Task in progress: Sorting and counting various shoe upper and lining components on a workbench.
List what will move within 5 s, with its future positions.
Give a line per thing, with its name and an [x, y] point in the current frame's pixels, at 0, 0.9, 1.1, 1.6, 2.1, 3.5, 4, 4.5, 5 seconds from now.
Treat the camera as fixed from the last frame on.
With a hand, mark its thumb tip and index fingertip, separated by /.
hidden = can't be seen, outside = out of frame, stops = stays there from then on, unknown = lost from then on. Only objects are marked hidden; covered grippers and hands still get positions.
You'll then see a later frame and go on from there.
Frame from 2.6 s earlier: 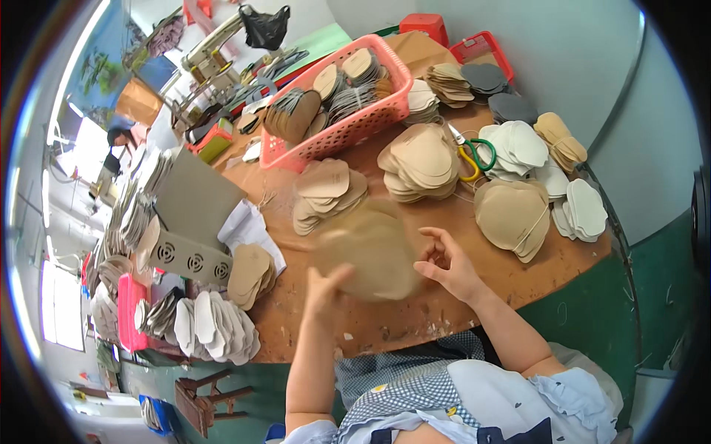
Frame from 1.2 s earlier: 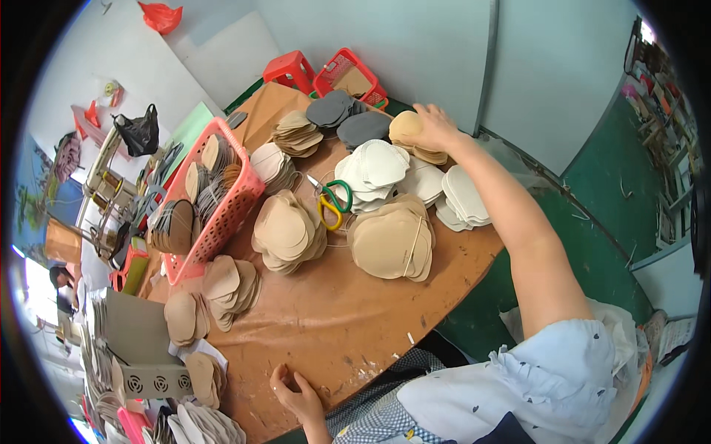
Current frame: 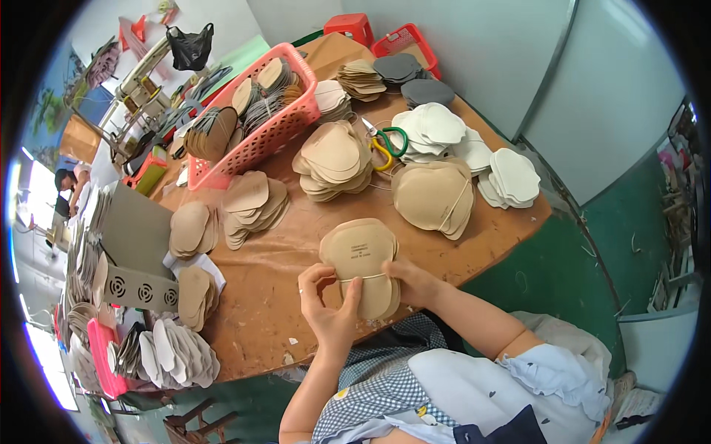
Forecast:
tied bundle of printed tan linings: [361, 264] [369, 244] stops
stack of gray-backed leopard pieces: [428, 93] [426, 97] [427, 97] [452, 93] [395, 166] [314, 329] [305, 327] [264, 328] [289, 329]
stack of gray-backed leopard pieces: hidden hidden hidden hidden hidden hidden [280, 279] [288, 257] [290, 258]
left hand: [356, 280]/[334, 268] [353, 274]/[350, 273] [352, 274]/[349, 274] [353, 271]/[352, 270] [337, 277]/[324, 270] [307, 340]/[269, 335] [292, 336]/[262, 326] [261, 340]/[263, 331] [287, 342]/[288, 334]
right hand: [387, 250]/[357, 248] [425, 97]/[439, 103] [422, 98]/[434, 104] [450, 85]/[453, 87] [409, 170]/[393, 134] [331, 333]/[306, 303] [296, 286]/[295, 265] [308, 275]/[302, 253] [304, 334]/[300, 315]

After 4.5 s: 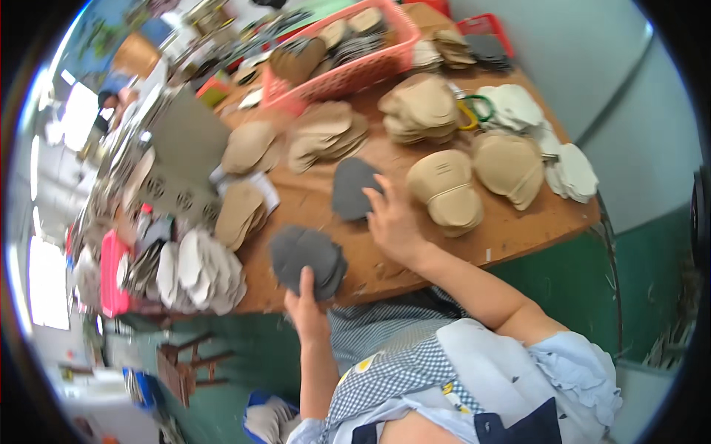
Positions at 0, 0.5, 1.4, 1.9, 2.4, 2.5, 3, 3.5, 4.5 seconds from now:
stack of gray-backed leopard pieces: [307, 261] [332, 267] [343, 251] [343, 252] [342, 255] [338, 255] [354, 251] [349, 254] [352, 256]
small stack of printed tan linings: [241, 214] [241, 214] [241, 214] [241, 214] [241, 214] [241, 214] [241, 214] [246, 202] [242, 199]
left hand: [304, 270]/[306, 262] [331, 278]/[332, 270] [347, 264]/[342, 263] [333, 266]/[336, 264] [316, 268]/[312, 259] [326, 268]/[328, 260] [330, 258]/[322, 247] [244, 224]/[232, 201] [244, 218]/[232, 196]
right hand: [371, 212]/[372, 188] [355, 271]/[352, 251] [368, 283]/[360, 236] [367, 284]/[360, 246] [367, 273]/[362, 239] [366, 275]/[361, 240] [360, 258]/[362, 235] [364, 262]/[363, 241] [365, 259]/[363, 241]

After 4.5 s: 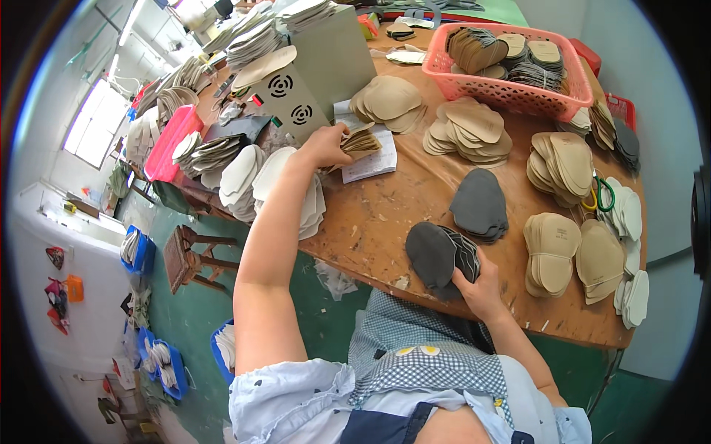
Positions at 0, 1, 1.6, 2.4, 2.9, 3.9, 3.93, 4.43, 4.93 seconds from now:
left hand: [350, 161]/[346, 134] [352, 160]/[349, 134] [352, 161]/[349, 135] [352, 160]/[348, 135] [354, 161]/[349, 135] [432, 271]/[432, 248] [431, 268]/[431, 247] [446, 282]/[443, 258] [422, 258]/[427, 248]
right hand: [452, 268]/[458, 252] [454, 268]/[460, 248] [454, 268]/[460, 247] [456, 269]/[461, 250] [455, 268]/[461, 248] [447, 284]/[449, 260] [447, 285]/[449, 260] [458, 273]/[459, 252] [457, 272]/[456, 253]

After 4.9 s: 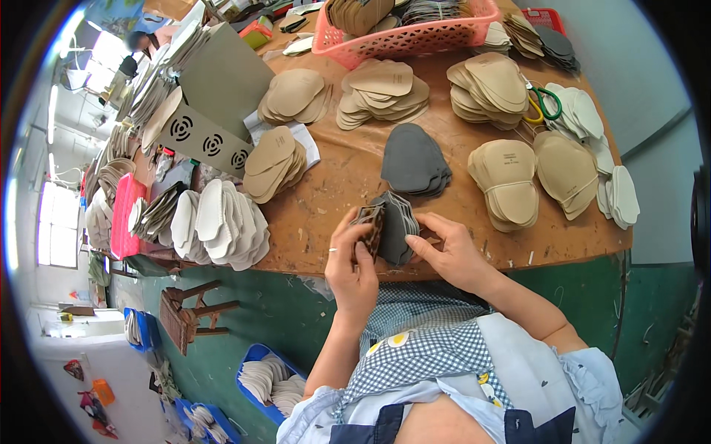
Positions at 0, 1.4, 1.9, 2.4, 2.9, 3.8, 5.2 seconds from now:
stack of gray-backed leopard pieces: [386, 228] [364, 226] [362, 225] [357, 226] [353, 222] [311, 230] [311, 231]
stack of gray-backed leopard pieces: [414, 161] [414, 161] [414, 161] [414, 161] [414, 161] [410, 158] [424, 210]
left hand: [368, 238]/[368, 227] [364, 242]/[365, 231] [367, 244]/[365, 231] [360, 242]/[353, 228] [365, 246]/[357, 227] [343, 259]/[341, 247] [397, 219]/[397, 200]
right hand: [410, 239]/[404, 219] [388, 245]/[384, 223] [386, 247]/[384, 223] [385, 243]/[381, 220] [379, 240]/[374, 220] [411, 177]/[440, 135] [433, 234]/[436, 197]

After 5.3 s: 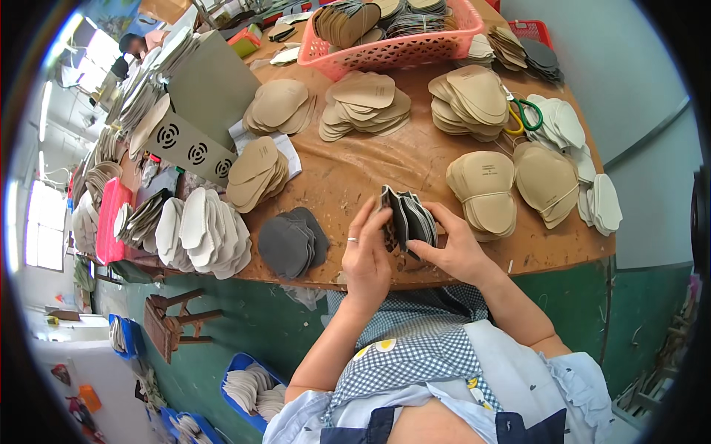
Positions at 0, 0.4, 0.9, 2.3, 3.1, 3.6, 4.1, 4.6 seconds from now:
stack of gray-backed leopard pieces: [407, 222] [387, 226] [386, 223] [383, 218] [315, 145] [330, 170] stops
thick stack of gray-backed leopard pieces: [541, 60] [541, 60] [541, 60] [541, 60] [541, 60] [541, 60] [527, 55] [539, 63]
left hand: [378, 231]/[381, 212] [375, 231]/[372, 215] [376, 235]/[377, 221] [392, 238]/[386, 222] [327, 180]/[323, 149] [380, 243]/[376, 229] [380, 250]/[376, 237] [387, 240]/[386, 227]
right hand: [410, 248]/[413, 208] [406, 262]/[403, 211] [409, 256]/[405, 212] [405, 252]/[402, 213] [441, 183]/[439, 130] [548, 64]/[553, 78] [530, 56]/[530, 63] [545, 62]/[543, 65]

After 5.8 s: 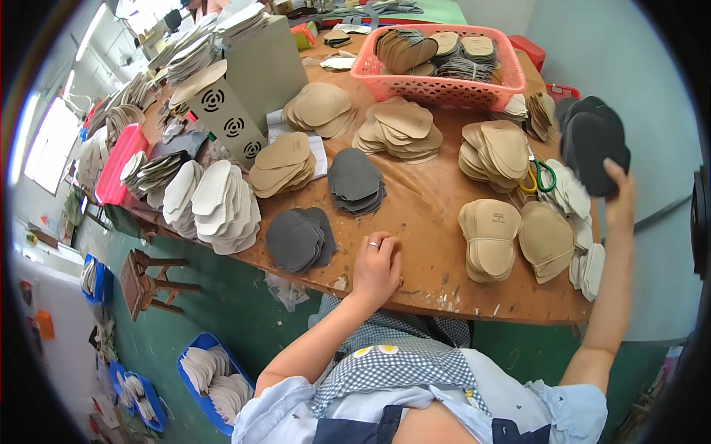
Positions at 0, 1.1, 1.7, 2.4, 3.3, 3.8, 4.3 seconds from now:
thick stack of gray-backed leopard pieces: [593, 144] [431, 239] [436, 243] [441, 233] [434, 233] stops
left hand: [400, 256]/[396, 240] [421, 279]/[413, 242] [417, 274]/[408, 248] [423, 265]/[422, 248] [414, 254]/[406, 242] stops
right hand: [607, 165]/[608, 147] [427, 268]/[447, 239] [411, 298]/[452, 226] [418, 282]/[454, 221] [433, 271]/[457, 224] stops

